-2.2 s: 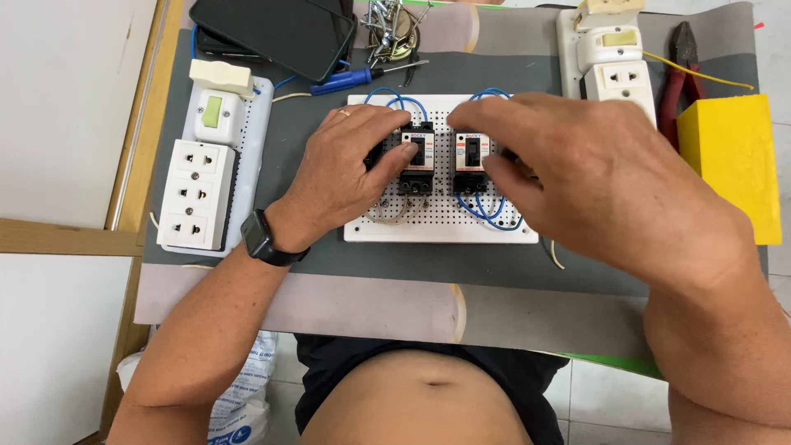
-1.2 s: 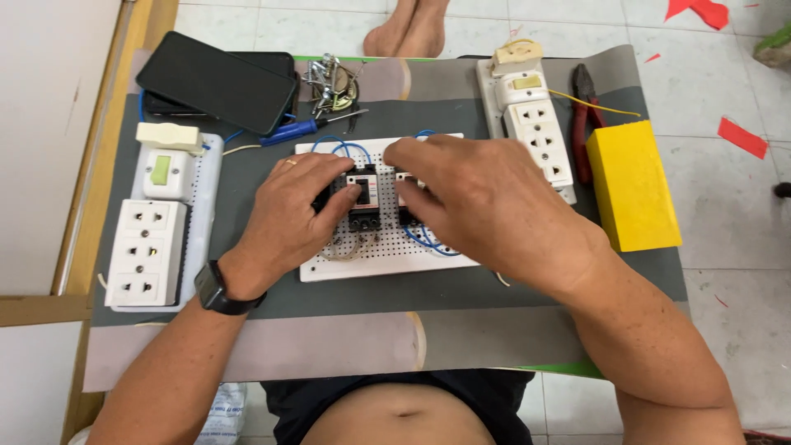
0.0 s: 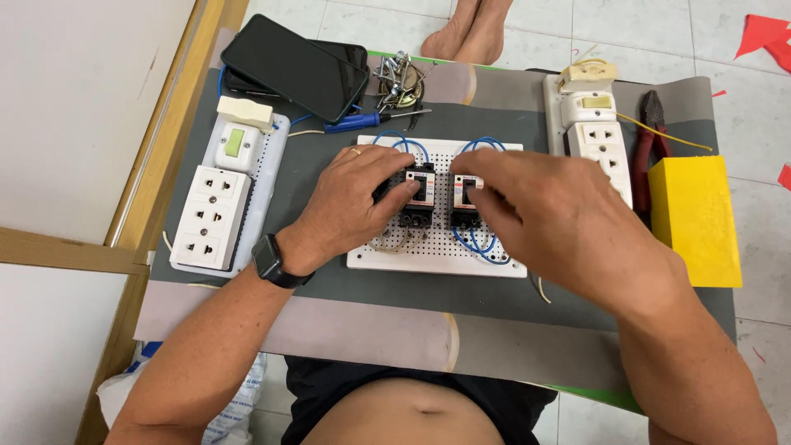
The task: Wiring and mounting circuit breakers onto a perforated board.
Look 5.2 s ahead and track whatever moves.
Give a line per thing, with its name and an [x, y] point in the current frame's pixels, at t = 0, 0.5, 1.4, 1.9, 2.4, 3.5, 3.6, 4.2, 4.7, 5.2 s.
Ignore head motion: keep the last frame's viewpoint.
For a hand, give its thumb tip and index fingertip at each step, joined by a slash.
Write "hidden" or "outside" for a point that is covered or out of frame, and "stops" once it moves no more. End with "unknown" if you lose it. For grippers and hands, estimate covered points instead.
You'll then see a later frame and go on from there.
left hand: [413, 184]/[413, 160] [415, 182]/[415, 158] [416, 182]/[416, 140] [416, 184]/[413, 151] [415, 187]/[412, 148] [414, 185]/[412, 144] stops
right hand: [485, 194]/[460, 164] [500, 192]/[484, 179] [506, 201]/[463, 159] [497, 204]/[455, 178] [489, 200]/[458, 166] [489, 166]/[498, 155] [510, 179]/[485, 153] [498, 200]/[461, 173] [501, 199]/[466, 168] [488, 187]/[486, 165]

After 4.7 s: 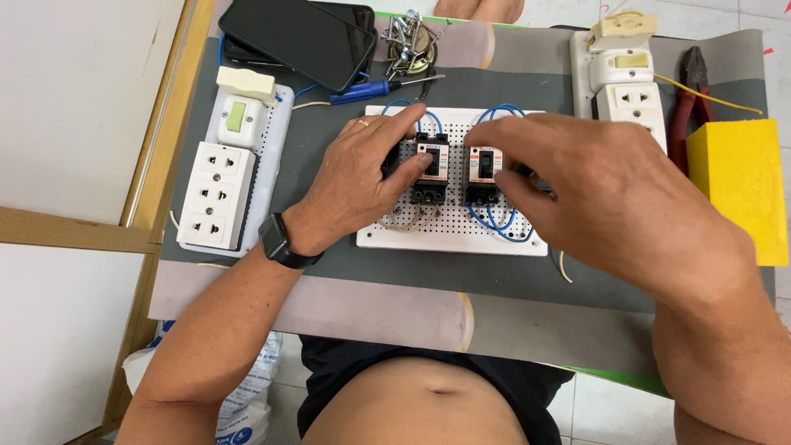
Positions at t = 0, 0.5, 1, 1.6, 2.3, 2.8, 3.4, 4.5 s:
left hand: [424, 159]/[422, 108] [425, 159]/[421, 108] [424, 158]/[422, 129] [423, 157]/[423, 129] [425, 158]/[421, 105] [424, 158]/[420, 106] [425, 157]/[422, 111] [423, 156]/[422, 113]
right hand: [516, 170]/[477, 136] [502, 158]/[500, 132] [517, 156]/[485, 112] [496, 157]/[490, 124] [511, 161]/[493, 136] [513, 173]/[478, 132] [504, 172]/[473, 136] [518, 172]/[465, 142]

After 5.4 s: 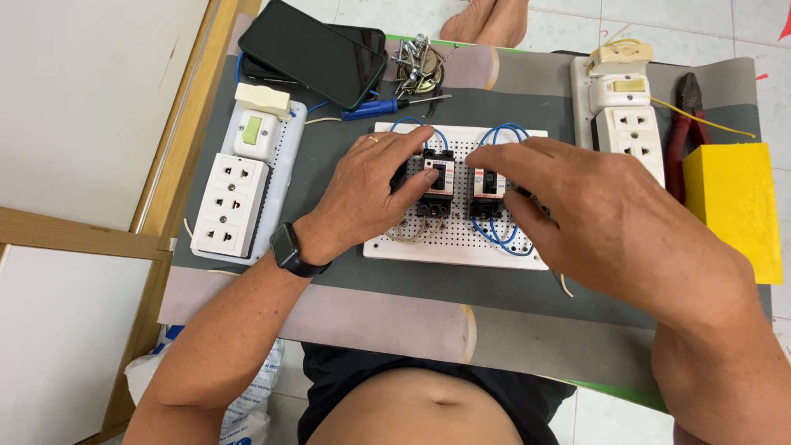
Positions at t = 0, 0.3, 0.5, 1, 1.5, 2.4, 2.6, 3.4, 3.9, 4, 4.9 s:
left hand: [431, 172]/[431, 130] [432, 173]/[428, 129] [430, 172]/[429, 125] [432, 173]/[434, 128] [446, 225]/[447, 153] [437, 223]/[440, 135] stops
right hand: [518, 194]/[475, 158] [511, 182]/[512, 126] [520, 198]/[489, 141] [519, 193]/[483, 159] [509, 176]/[505, 142] [524, 191]/[494, 162] [515, 179]/[511, 163] [511, 177]/[509, 147] [527, 188]/[494, 161] [517, 209]/[473, 178] [502, 184]/[507, 159]

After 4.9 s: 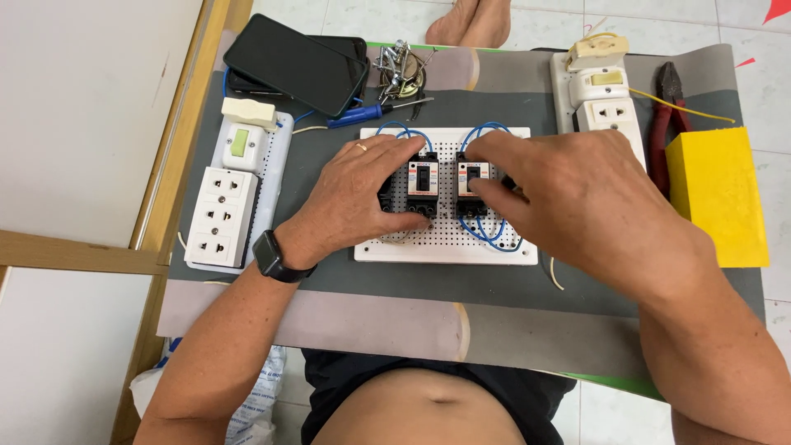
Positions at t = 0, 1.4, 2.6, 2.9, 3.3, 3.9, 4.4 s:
right hand: [480, 181]/[484, 157] [491, 189]/[457, 155] [481, 188]/[483, 150] [496, 193]/[481, 188] [493, 182]/[486, 160] [496, 179]/[476, 158] [501, 192]/[460, 164]

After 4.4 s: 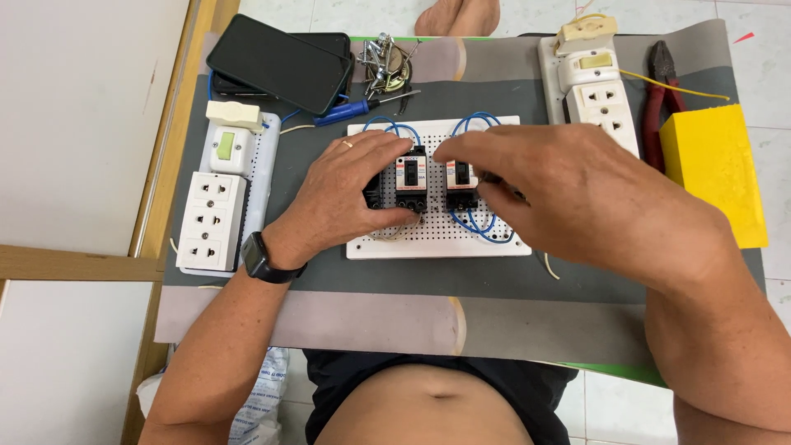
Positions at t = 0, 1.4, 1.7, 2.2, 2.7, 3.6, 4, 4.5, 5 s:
black and white circuit breaker toggle switch: [462, 173] hidden [464, 171] [496, 168] [460, 171] stops
left hand: [417, 220]/[411, 143] [418, 220]/[412, 143] [416, 220]/[410, 142] [420, 259]/[434, 231] [416, 219]/[415, 149] stops
right hand: [485, 184]/[441, 158] [457, 161]/[448, 145] [463, 174]/[458, 133] [540, 164]/[506, 125] [449, 175]/[430, 127] [480, 158]/[479, 134] [488, 164]/[464, 153] [487, 175]/[450, 147] [478, 171]/[472, 138]

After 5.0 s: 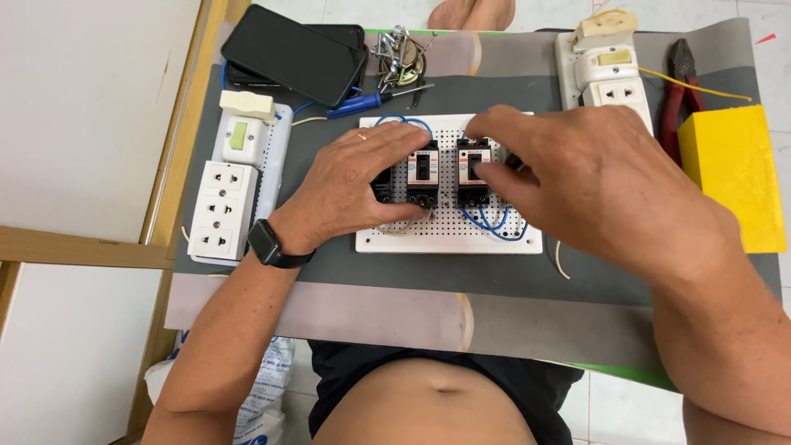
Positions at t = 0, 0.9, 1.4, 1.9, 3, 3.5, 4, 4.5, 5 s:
black and white circuit breaker toggle switch: [475, 167] [455, 171] [455, 171] [460, 169] [471, 168] stops
right hand: [490, 164]/[485, 130] [492, 166]/[461, 139] [488, 185]/[451, 155] [493, 173]/[472, 141] [485, 169]/[465, 137] [485, 161]/[465, 130] [498, 180]/[445, 144] [485, 176]/[451, 135] [485, 159]/[470, 123]

